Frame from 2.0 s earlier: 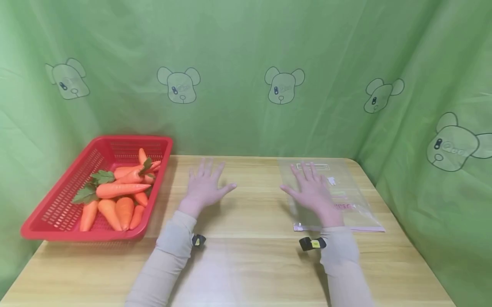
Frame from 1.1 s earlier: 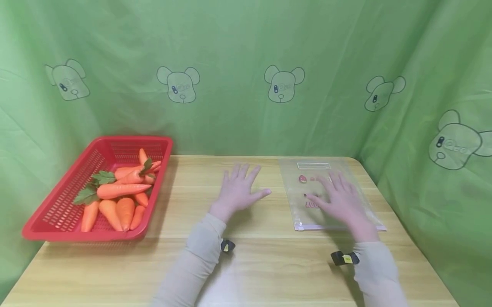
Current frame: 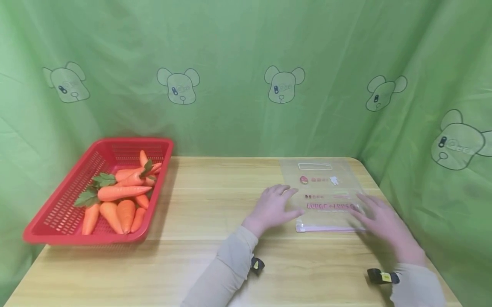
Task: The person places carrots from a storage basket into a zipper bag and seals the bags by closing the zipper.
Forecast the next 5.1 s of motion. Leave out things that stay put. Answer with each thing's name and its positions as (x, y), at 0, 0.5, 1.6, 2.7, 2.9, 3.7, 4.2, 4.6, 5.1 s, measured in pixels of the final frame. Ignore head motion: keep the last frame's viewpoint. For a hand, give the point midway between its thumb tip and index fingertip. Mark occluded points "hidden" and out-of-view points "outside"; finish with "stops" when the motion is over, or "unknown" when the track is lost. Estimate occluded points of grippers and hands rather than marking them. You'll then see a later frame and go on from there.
clear zipper bag: (329, 193) (329, 193) (329, 193) (324, 192) (323, 191) (322, 186) (319, 184) (315, 183) (310, 182)
left hand: (312, 199) (319, 216) (313, 225) (312, 225) (315, 218) (327, 209) (329, 220) (320, 202) (309, 198)
right hand: (364, 200) (371, 212) (367, 221) (367, 223) (366, 217) (362, 201) (361, 194) (355, 194) (348, 193)

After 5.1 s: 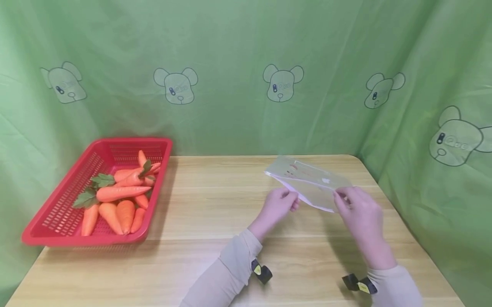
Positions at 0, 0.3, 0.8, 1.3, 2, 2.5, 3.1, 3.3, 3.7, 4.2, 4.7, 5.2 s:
clear zipper bag: (309, 181) (303, 182) (299, 182) (305, 182) (302, 176) (289, 181) (281, 183) (278, 179) (273, 173) (272, 176) stops
left hand: (309, 196) (300, 192) (289, 189) (285, 192) (275, 188) (271, 192) (265, 190) (262, 182) (253, 174) (256, 175) (250, 176) (230, 169)
right hand: (347, 191) (342, 190) (334, 189) (347, 183) (346, 172) (319, 172) (307, 169) (306, 170) (298, 164) (293, 166) stops

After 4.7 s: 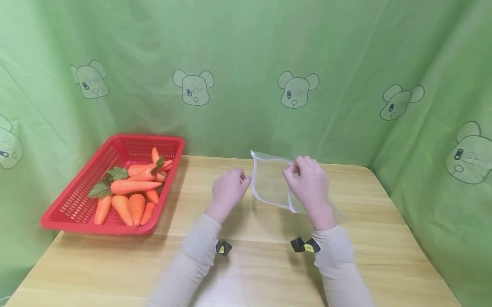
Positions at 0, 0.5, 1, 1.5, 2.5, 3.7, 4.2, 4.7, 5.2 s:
carrot with broad green leaves: (145, 175) (145, 175) (145, 175) (145, 175) (145, 175) (146, 171) (145, 169) (142, 165) (138, 162)
left hand: (259, 179) (240, 170) (211, 157) (187, 149) (164, 147) (170, 177) (170, 175) (165, 164) (159, 154)

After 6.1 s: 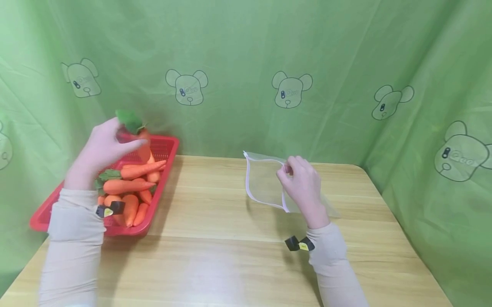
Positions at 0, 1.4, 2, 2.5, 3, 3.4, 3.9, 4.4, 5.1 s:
carrot with broad green leaves: (144, 147) (217, 154) (248, 168) (257, 179) (271, 191) stops
left hand: (159, 134) (217, 147) (248, 156) (260, 171) (258, 174) (254, 169) (238, 164) (209, 168) (165, 187)

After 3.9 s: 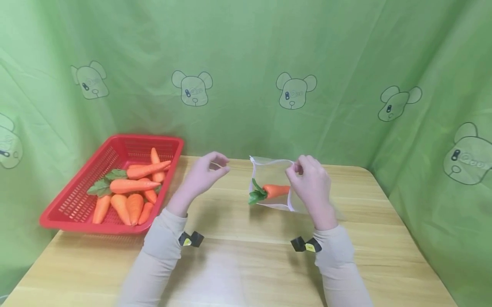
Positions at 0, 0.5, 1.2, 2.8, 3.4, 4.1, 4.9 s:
carrot with short green stalks: (135, 207) (135, 207) (135, 207) hidden (122, 183) (141, 171) (185, 168)
left hand: (241, 165) (212, 168) (169, 187) unknown

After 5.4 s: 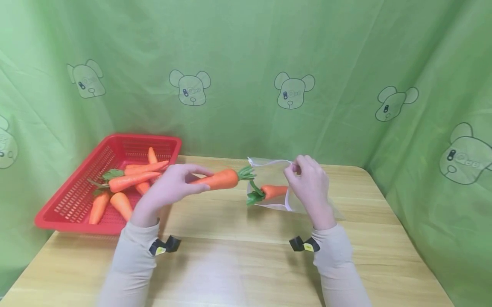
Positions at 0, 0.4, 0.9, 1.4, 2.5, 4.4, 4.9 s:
carrot with broad green leaves: (274, 192) (274, 192) (274, 192) (274, 192) (285, 191) (283, 187) (282, 188)
carrot with short green stalks: (218, 181) (237, 191) (248, 191) (261, 198) (263, 210) (260, 200) (259, 200)
left hand: (224, 180) (243, 190) (256, 190) (268, 194) (246, 176) (152, 170) (146, 165)
right hand: (305, 170) (305, 170) (303, 171) (302, 170) (312, 167) (297, 164) (296, 164)

